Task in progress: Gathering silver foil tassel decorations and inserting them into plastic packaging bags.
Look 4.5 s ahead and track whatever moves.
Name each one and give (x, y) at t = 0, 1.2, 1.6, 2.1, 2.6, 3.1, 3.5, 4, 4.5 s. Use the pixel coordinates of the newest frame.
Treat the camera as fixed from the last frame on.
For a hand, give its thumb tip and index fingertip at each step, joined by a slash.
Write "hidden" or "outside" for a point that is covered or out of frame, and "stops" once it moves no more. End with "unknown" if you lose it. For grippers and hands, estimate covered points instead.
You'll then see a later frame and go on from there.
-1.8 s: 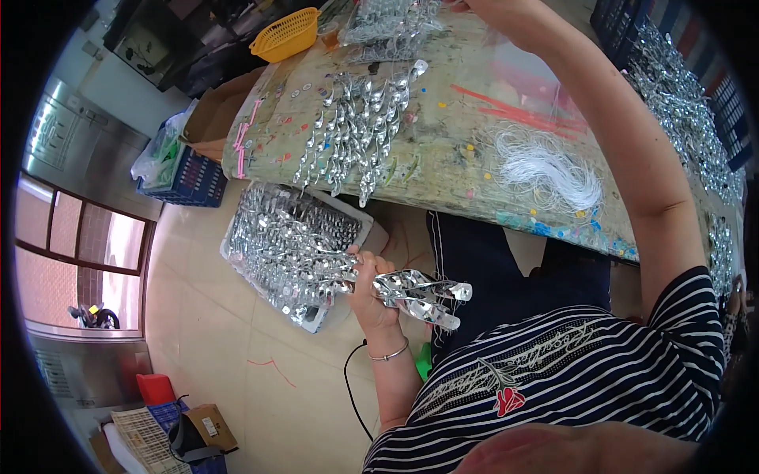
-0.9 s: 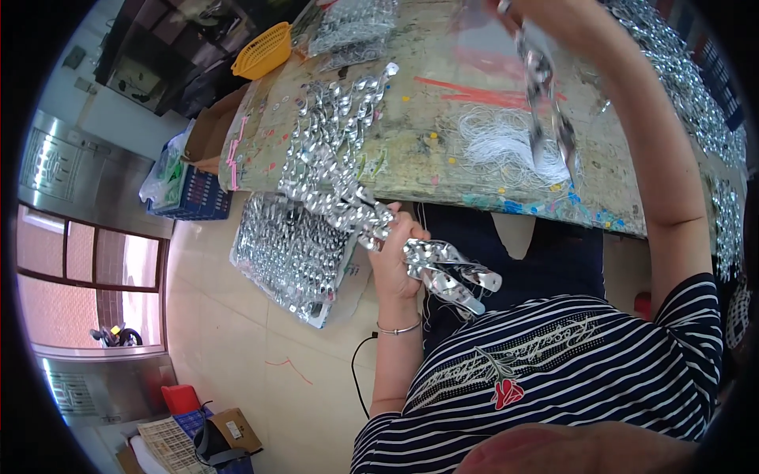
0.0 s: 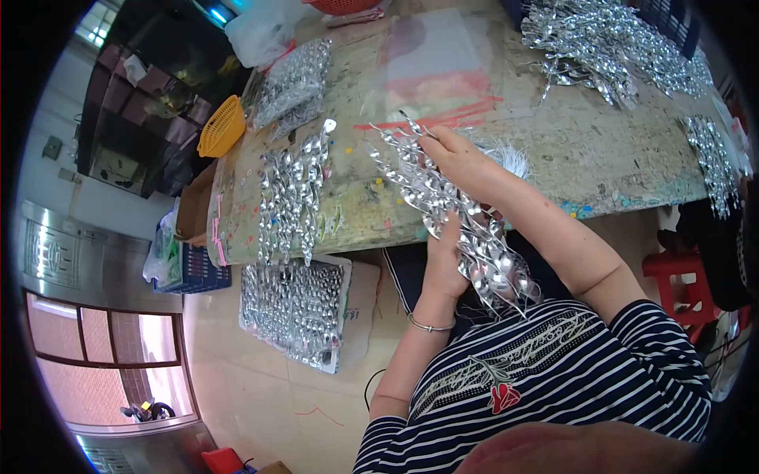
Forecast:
bunch of silver spiral foil tassels: (457, 213) (482, 215) (497, 210) (497, 206) (496, 206) (522, 192) (583, 174) (595, 170) (589, 169)
left hand: (458, 213)/(473, 201) (508, 222)/(501, 202) (521, 226)/(514, 204) (530, 230)/(528, 216) (536, 248)/(533, 233) (534, 244)/(537, 229) (448, 179)/(444, 164) (401, 128)/(397, 108) (410, 119)/(403, 109)
right hand: (421, 140)/(418, 142) (443, 179)/(452, 148) (462, 199)/(467, 162) (470, 201)/(495, 153) (482, 222)/(478, 187) (505, 196)/(501, 162) (569, 188)/(568, 155) (582, 183)/(585, 159) (576, 186)/(579, 160)

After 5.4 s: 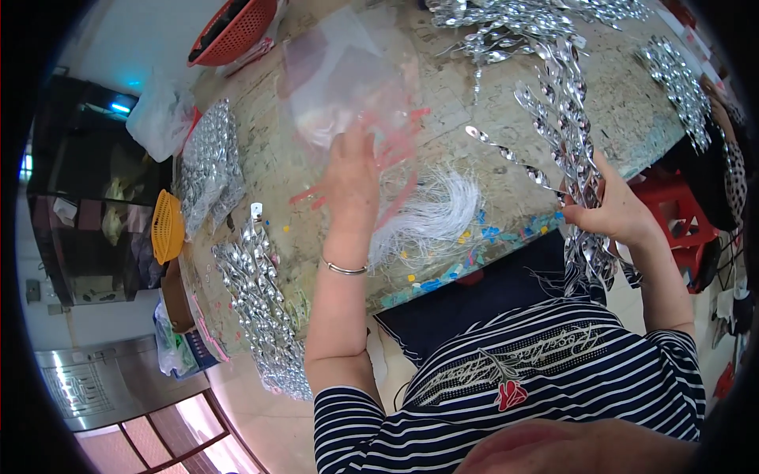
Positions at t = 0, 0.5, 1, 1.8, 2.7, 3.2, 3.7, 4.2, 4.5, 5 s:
bunch of silver spiral foil tassels: (579, 175) (589, 216) (565, 240) (566, 243) (554, 222) (538, 200) (529, 201) (549, 194) (487, 191) (458, 196)
clear plastic bag with red strip: (353, 107) (493, 162) (519, 186) (560, 189) (567, 173) (557, 149) (560, 148) (506, 113) (506, 177) (478, 196)
left hand: (372, 142)/(365, 133) (461, 182)/(464, 157) (486, 177)/(479, 170) (518, 145)/(512, 138) (551, 190)/(571, 173) (555, 195)/(579, 182) (552, 211)/(572, 200) (475, 208)/(439, 180) (495, 258)/(493, 244) (462, 270)/(463, 263)
right hand: (567, 214)/(560, 151) (590, 259)/(577, 189) (571, 275)/(558, 216) (572, 276)/(560, 216) (551, 250)/(537, 222) (524, 236)/(510, 181) (523, 225)/(512, 183) (544, 224)/(519, 172) (479, 197)/(469, 164) (416, 169)/(414, 121)

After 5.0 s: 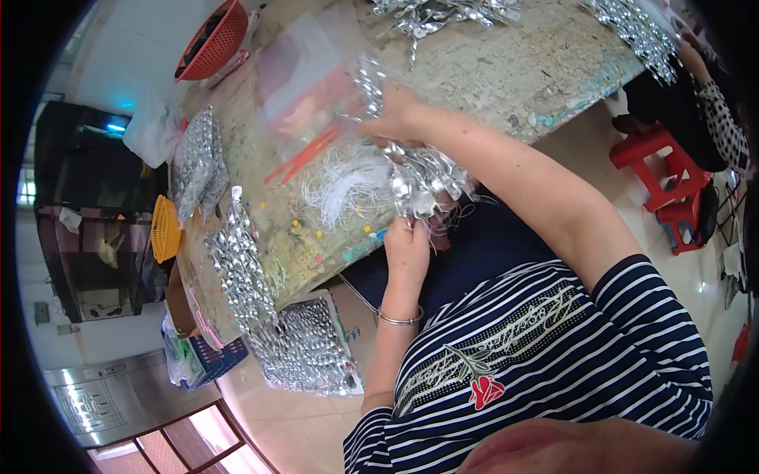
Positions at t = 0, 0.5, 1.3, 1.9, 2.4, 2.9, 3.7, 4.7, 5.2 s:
clear plastic bag with red strip: (391, 124) (398, 138) (397, 141) (400, 138) (414, 153) (408, 147) (402, 142) (392, 143) (390, 143)
left hand: (417, 218)/(419, 214) (428, 217)/(427, 214) (446, 220)/(433, 209) (445, 221)/(425, 203) (427, 221)/(435, 227) (417, 225)/(435, 237) (425, 234)/(438, 252) stops
right hand: (349, 121)/(353, 89) (436, 180)/(427, 134) (418, 201)/(408, 172) (417, 193)/(400, 187) (488, 225)/(483, 216) (431, 222)/(425, 215) (480, 161)/(471, 130) (446, 176)/(428, 156) (435, 182)/(421, 154)

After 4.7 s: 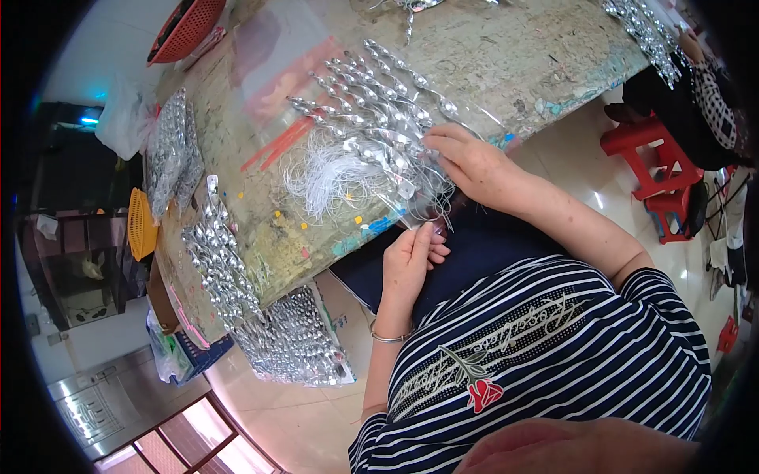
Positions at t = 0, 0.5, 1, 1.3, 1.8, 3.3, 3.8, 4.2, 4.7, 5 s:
right hand: (446, 162)/(426, 140) (434, 169)/(419, 138) (433, 155)/(410, 131) (473, 215)/(441, 190) (429, 208)/(398, 188) (421, 179)/(427, 163) (425, 140)/(433, 136) (416, 139)/(424, 134) (405, 140)/(411, 133) (398, 153)/(405, 150)

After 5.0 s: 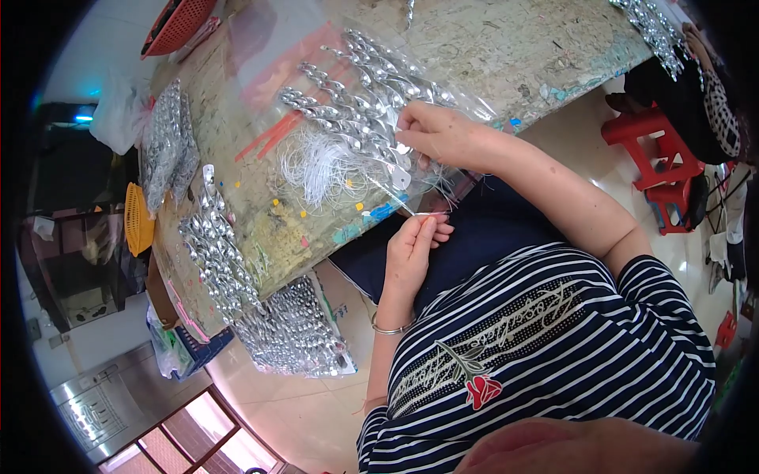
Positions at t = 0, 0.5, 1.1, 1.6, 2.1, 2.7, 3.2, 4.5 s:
bunch of silver spiral foil tassels: (372, 102) (372, 101) (372, 101) (371, 101) (370, 108) (386, 111) (383, 108) (371, 105)
right hand: (401, 138)/(408, 135) (396, 144)/(400, 137) (386, 143)/(391, 136) (390, 138)/(392, 131) (424, 142)/(425, 126) (492, 132)/(487, 126) (469, 157)/(454, 138) (424, 170)/(417, 167)

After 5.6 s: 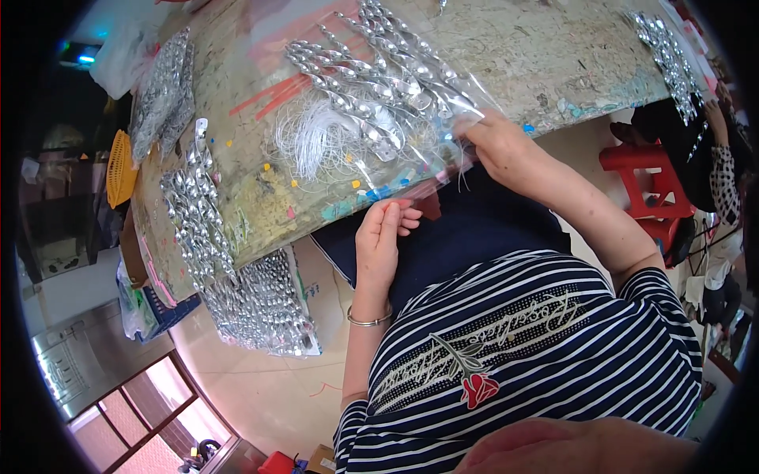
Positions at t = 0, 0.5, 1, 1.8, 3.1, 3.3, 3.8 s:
bunch of silver spiral foil tassels: (379, 81) (376, 79) (369, 69) stops
bunch of silver spiral foil tassels: (199, 207) (199, 207) (199, 207) (205, 210) (245, 167) (254, 172) (270, 178)
left hand: (391, 207)/(406, 204) (392, 209)/(407, 205) (240, 238)/(214, 243) (223, 240)/(209, 238) (270, 215)/(256, 201) (276, 228)/(261, 213) (210, 232)/(197, 226)
right hand: (479, 146)/(455, 138) (477, 138)/(451, 136) (494, 181)/(468, 185) (440, 213)/(421, 221) (283, 209)/(235, 212) (271, 201)/(243, 205) (286, 204)/(275, 207)

